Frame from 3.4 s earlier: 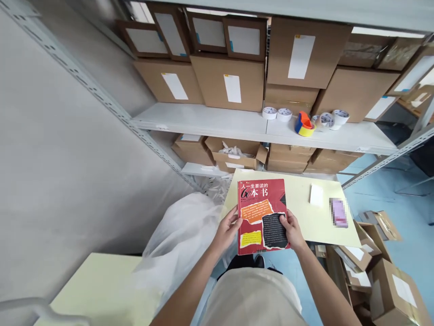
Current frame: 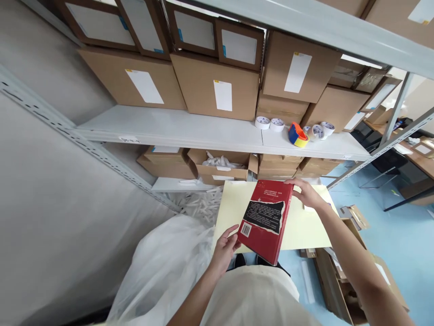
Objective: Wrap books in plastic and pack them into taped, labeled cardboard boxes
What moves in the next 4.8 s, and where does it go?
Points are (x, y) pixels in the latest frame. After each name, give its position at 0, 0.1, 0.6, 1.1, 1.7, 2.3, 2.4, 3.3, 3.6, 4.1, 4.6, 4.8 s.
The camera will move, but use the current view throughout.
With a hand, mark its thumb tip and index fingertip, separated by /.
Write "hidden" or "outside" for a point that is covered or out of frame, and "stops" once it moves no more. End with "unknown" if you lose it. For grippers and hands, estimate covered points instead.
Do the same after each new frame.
red book: (265, 220) (266, 220) (267, 203) (275, 203) (259, 217) (240, 208) (239, 207) (238, 201) (235, 196) stops
orange and blue tape dispenser: (298, 135) (298, 135) (298, 135) (298, 135) (298, 135) (298, 135) (298, 135) (298, 135) (298, 135) (293, 134) (302, 181) (300, 204)
left hand: (238, 233)/(239, 225) (242, 232)/(243, 225) (260, 216)/(259, 211) (264, 209)/(258, 207) (247, 229)/(244, 221) (226, 221)/(225, 213) (224, 219)/(224, 211) (224, 208)/(218, 202) (255, 174)/(254, 171) (297, 131)/(293, 132) (304, 187)/(296, 183) (301, 206)/(297, 205)
right hand: (287, 192)/(285, 184) (286, 189)/(283, 185) (279, 186)/(277, 182) (301, 195)/(292, 187) (275, 220)/(272, 208) (250, 210)/(250, 203) (250, 208)/(250, 203) (256, 203)/(257, 200) (295, 164)/(298, 159) (297, 136)/(297, 135) (308, 190)/(308, 184) (306, 213)/(305, 206)

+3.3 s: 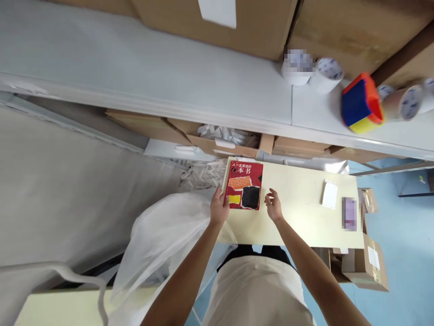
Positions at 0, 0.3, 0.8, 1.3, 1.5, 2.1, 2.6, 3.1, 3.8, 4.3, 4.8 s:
orange and blue tape dispenser: (361, 103) (361, 103) (351, 107) (337, 187) (319, 204) stops
white translucent wrapping sheet: hidden hidden hidden hidden hidden hidden hidden (165, 273) (165, 273) (168, 292) outside
left hand: (226, 196)/(220, 187) (272, 173)/(271, 165) (371, 107)/(356, 105) (344, 206)/(328, 189) (323, 213)/(315, 206) (320, 212)/(311, 206) (302, 228)/(294, 222) (224, 307)/(220, 294) outside outside unknown
right hand: (266, 196)/(267, 190) (342, 168)/(345, 157) (359, 113)/(357, 110) (342, 201)/(343, 189) (324, 215)/(323, 205) (320, 216)/(321, 208) (328, 225)/(332, 216) (267, 265)/(265, 249) outside outside unknown

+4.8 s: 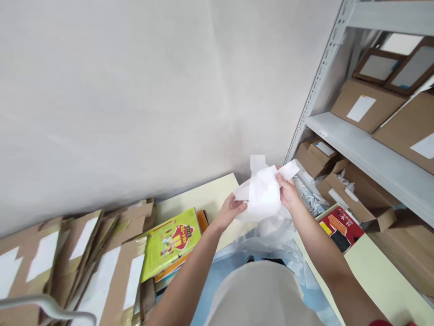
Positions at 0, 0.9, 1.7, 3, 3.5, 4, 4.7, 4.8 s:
red book: (340, 228) (340, 228) (340, 228) (340, 228) (340, 228) (338, 225) (381, 223) (384, 238)
white translucent wrapping sheet: (263, 192) (286, 213) (343, 241) (327, 265) (336, 264) (337, 257) stops
left hand: (246, 204)/(246, 191) (276, 217)/(277, 228) (319, 218)/(317, 210) (314, 282)/(324, 258) (327, 269)/(329, 249) (323, 223)/(324, 218) (355, 216)/(352, 208) (361, 229)/(356, 221)
right hand: (274, 174)/(271, 170) (328, 267)/(318, 265) outside outside/(366, 312) (361, 299)/(362, 291) (342, 239)/(344, 237) (394, 241)/(399, 240) (402, 258)/(404, 254)

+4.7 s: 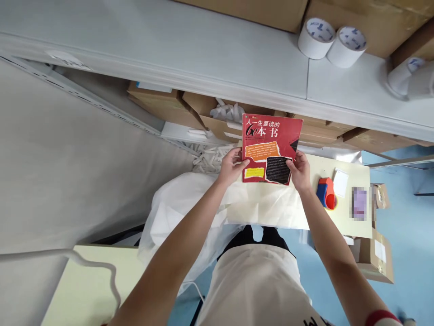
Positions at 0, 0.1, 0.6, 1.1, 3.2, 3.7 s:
red book: (271, 149) (280, 164) (296, 208) (298, 204) (284, 190) (284, 192)
white translucent wrapping sheet: (263, 205) (263, 205) (263, 205) (263, 205) (272, 193) (277, 193)
left hand: (249, 161)/(244, 151) (259, 172)/(255, 162) (278, 212)/(274, 206) (279, 209)/(278, 197) (261, 189)/(263, 196) (270, 196)/(266, 191)
right hand: (286, 160)/(291, 151) (297, 171)/(298, 161) (305, 211)/(303, 202) (308, 212)/(310, 204) (279, 196)/(273, 193) (277, 207)/(275, 199)

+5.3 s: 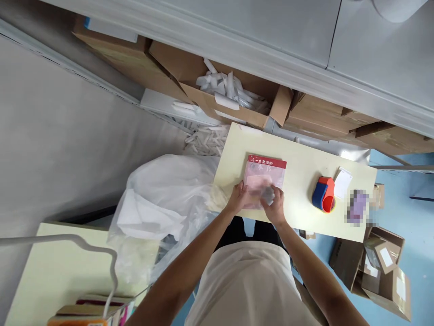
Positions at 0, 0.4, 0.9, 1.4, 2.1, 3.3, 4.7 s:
red book: (263, 182) (262, 183) (261, 184) (245, 160) (245, 155) (247, 150) (247, 150)
white translucent wrapping sheet: (262, 186) (261, 186) (261, 187) (245, 164) (245, 159) (245, 154) (245, 154)
right hand: (260, 199)/(269, 185) (271, 205)/(279, 188) (272, 199)/(272, 189) (255, 177)/(259, 167) (252, 172)/(260, 161) (210, 263)/(209, 240) outside

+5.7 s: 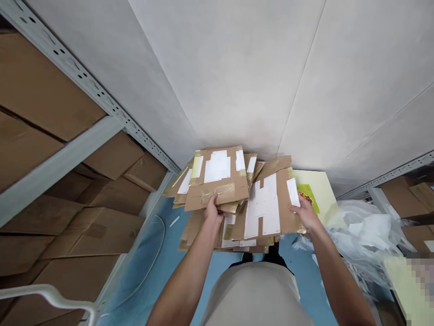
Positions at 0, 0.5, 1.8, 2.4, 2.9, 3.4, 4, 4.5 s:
cardboard box with long white labels: (273, 203) (318, 197) outside outside outside outside outside outside
right hand: (288, 206)/(286, 197) (338, 220)/(334, 208) outside outside outside outside outside outside

